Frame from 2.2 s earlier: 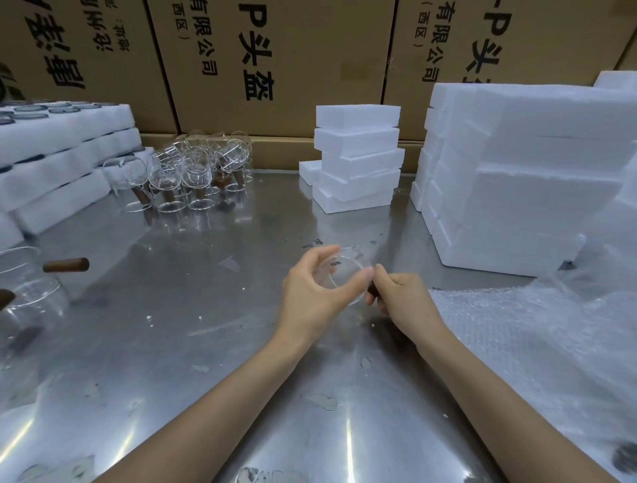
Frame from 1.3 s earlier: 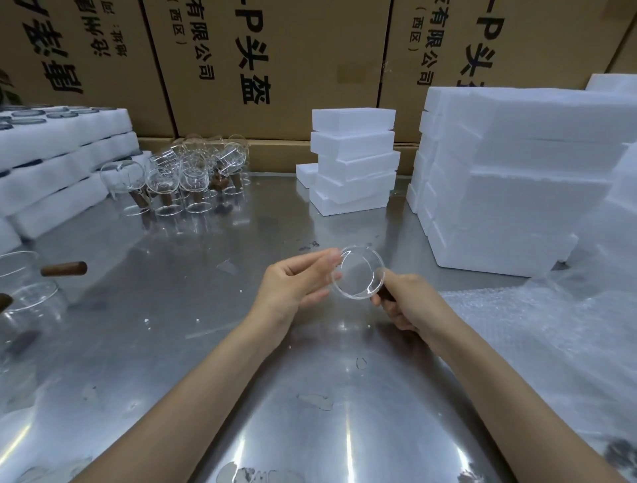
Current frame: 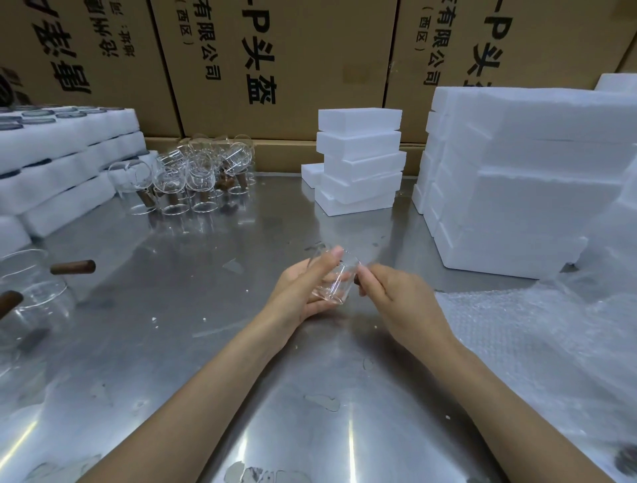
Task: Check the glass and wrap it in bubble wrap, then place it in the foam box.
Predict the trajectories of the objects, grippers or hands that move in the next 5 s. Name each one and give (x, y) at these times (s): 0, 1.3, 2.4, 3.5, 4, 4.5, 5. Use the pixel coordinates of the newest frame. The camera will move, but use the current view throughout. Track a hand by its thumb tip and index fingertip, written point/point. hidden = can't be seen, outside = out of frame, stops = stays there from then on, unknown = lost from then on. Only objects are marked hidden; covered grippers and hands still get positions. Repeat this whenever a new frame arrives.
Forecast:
glass cup with wooden handle: (334, 278) (347, 263) (372, 259) (354, 256) (359, 273) (362, 285) (361, 284)
bubble wrap pouch: (513, 351) (513, 351) (513, 351) (513, 351) (513, 351) (513, 351) (534, 357)
left hand: (345, 249)/(352, 263) (369, 287)/(339, 236) (370, 277)/(328, 207) (354, 258)/(351, 254) (367, 288)/(346, 254) (367, 300)/(351, 258) (345, 259)/(337, 241)
right hand: (361, 264)/(365, 295) (385, 249)/(371, 259) (359, 258)/(371, 260) (358, 262)/(369, 248) (397, 250)/(394, 238) (399, 264)/(393, 254) (446, 314)/(465, 310)

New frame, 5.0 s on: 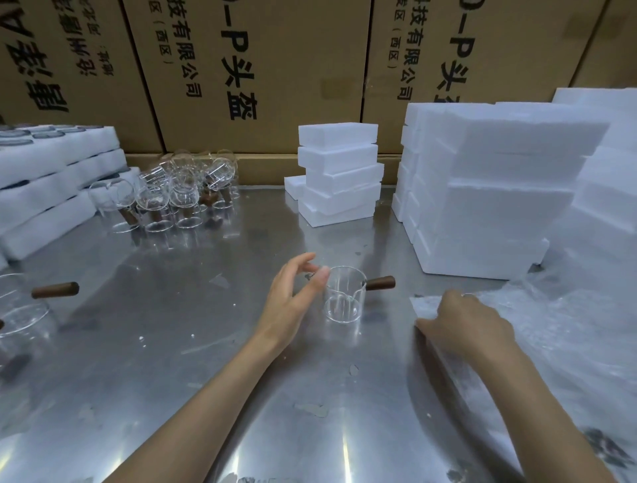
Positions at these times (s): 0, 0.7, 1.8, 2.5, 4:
glass cup with wooden handle: (346, 294) (346, 294) (346, 294) (346, 294) (330, 277)
bubble wrap pouch: (498, 354) (378, 270) (399, 185) (302, 254) (316, 265)
left hand: (327, 270)/(320, 253) (372, 302)/(358, 263) (300, 248)/(269, 213) (265, 263)/(273, 260) (313, 257)/(316, 250)
right hand: (425, 318)/(443, 313) (444, 206)/(434, 221) (396, 203)/(410, 208) (342, 245)/(351, 231) (363, 266)/(361, 271)

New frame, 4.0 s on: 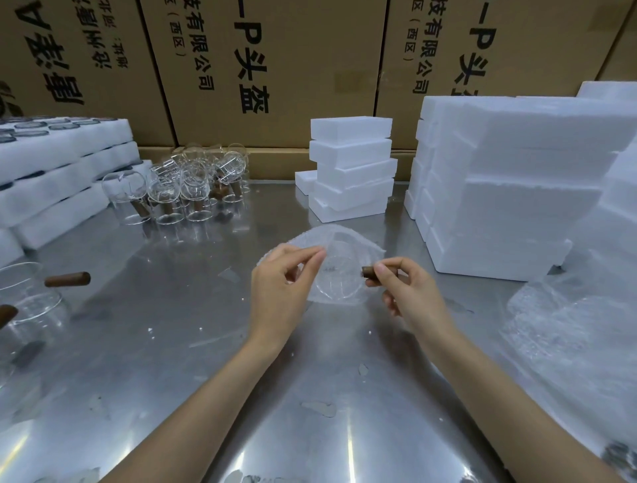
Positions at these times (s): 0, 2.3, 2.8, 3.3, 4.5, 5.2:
glass cup with wooden handle: (341, 274) (308, 265) (337, 271) (357, 298) (342, 284) (337, 299)
bubble wrap pouch: (328, 261) (335, 253) (353, 237) (389, 283) (344, 281) (337, 298)
left hand: (323, 253)/(327, 245) (324, 273)/(301, 255) (342, 286)/(334, 260) (360, 328)/(359, 277) (363, 295)/(349, 277) (347, 296)/(331, 297)
right hand: (375, 263)/(373, 268) (413, 234)/(388, 239) (381, 248)/(384, 229) unknown

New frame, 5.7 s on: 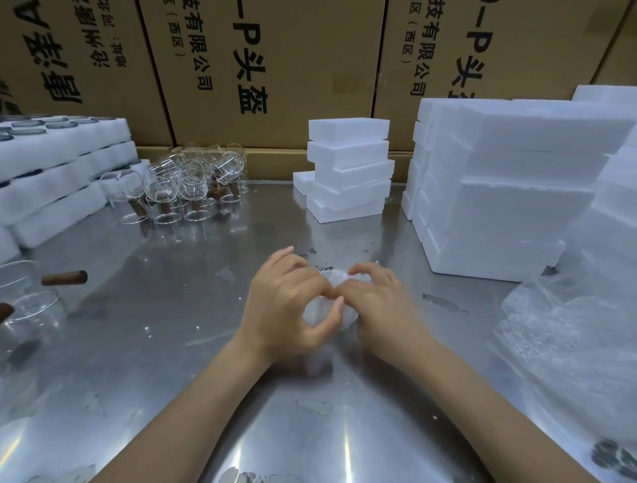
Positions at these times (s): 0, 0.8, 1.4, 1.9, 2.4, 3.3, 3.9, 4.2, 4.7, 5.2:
glass cup with wooden handle: (333, 299) (343, 298) (350, 320) (350, 320) (350, 320) (350, 320) (347, 313) (346, 312) (382, 263) (328, 266)
bubble wrap pouch: (333, 297) (344, 296) (355, 317) (355, 317) (355, 317) (355, 317) (350, 312) (348, 311) (380, 262) (329, 264)
white foam box base: (348, 130) (348, 130) (348, 130) (348, 130) (348, 129) (324, 129) (290, 261) (290, 261) (328, 285) (346, 300)
left hand: (336, 292)/(322, 298) (351, 304)/(334, 312) (354, 286)/(341, 301) (358, 181)/(305, 153) (348, 127)/(302, 110) (294, 165)/(277, 142) (275, 288)/(248, 252) (287, 273)/(236, 234) (305, 287)/(280, 238) (317, 300)/(293, 241)
right hand: (365, 312)/(330, 299) (366, 288)/(358, 284) (395, 238)/(380, 260) (401, 150)/(391, 158) (391, 137)/(382, 147) (384, 173)/(380, 170) (352, 290)/(353, 274) (331, 328)/(339, 266) (380, 266)/(382, 232) (320, 273)/(309, 237)

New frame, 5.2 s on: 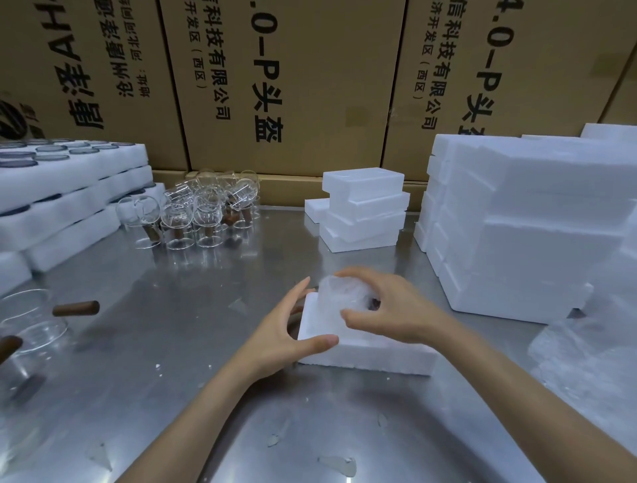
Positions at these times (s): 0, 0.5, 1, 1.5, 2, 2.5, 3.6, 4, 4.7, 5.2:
bubble wrap pouch: (346, 300) (340, 299) (333, 299) (348, 313) (348, 313) (348, 313) (348, 313) (348, 313) hidden hidden
white foam box lid: (362, 183) (362, 183) (362, 183) (362, 183) (377, 181) (387, 184) (390, 123) (370, 205) (386, 298) (378, 302)
left hand: (338, 341)/(311, 275) (338, 345)/(314, 277) (333, 331)/(313, 275) (358, 198)/(343, 175) (367, 199)/(357, 174) (376, 200)/(368, 178) (367, 134)/(360, 140) (314, 217)/(325, 216) (341, 310)/(328, 257) (312, 277)/(317, 258)
right hand: (342, 313)/(329, 274) (323, 318)/(315, 279) (345, 300)/(331, 271) (432, 287)/(414, 293) (427, 289)/(409, 298) (425, 289)/(409, 296) (427, 289)/(410, 295) (447, 283)/(428, 288) (463, 287)/(434, 257) (438, 281)/(422, 266)

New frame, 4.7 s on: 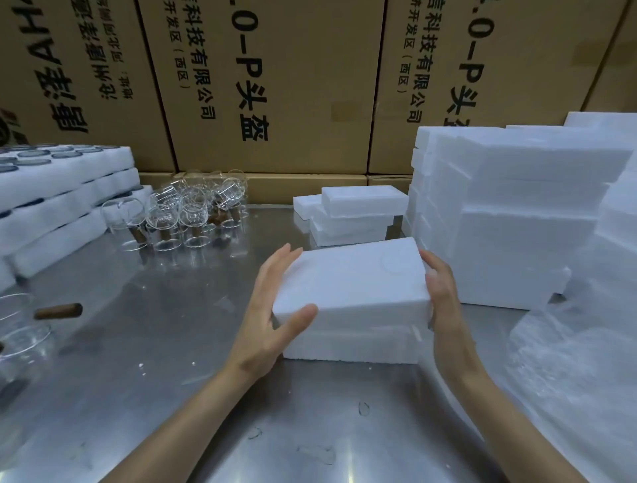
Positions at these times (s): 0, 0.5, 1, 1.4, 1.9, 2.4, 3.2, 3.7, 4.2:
white foam box base: (350, 345) (351, 344) (349, 346) (349, 347) (350, 346) (351, 346) (420, 347) (498, 344) (496, 337)
white foam box lid: (352, 286) (350, 292) (350, 297) (352, 298) (350, 297) (352, 298) (428, 305) (512, 299) (511, 292)
left hand: (317, 301)/(306, 250) (291, 271)/(297, 252) (302, 267)/(301, 256) (298, 268)/(303, 256) (313, 279)/(309, 253) (301, 281)/(317, 265) (352, 287)/(365, 294) (459, 326)/(434, 291) (465, 323)/(446, 287)
right hand: (435, 274)/(410, 246) (414, 269)/(401, 256) (408, 282)/(398, 291) (409, 293)/(407, 291) (397, 288)/(406, 267) (395, 288)/(405, 268) (475, 291)/(483, 273) (563, 292)/(572, 284) (571, 289)/(579, 280)

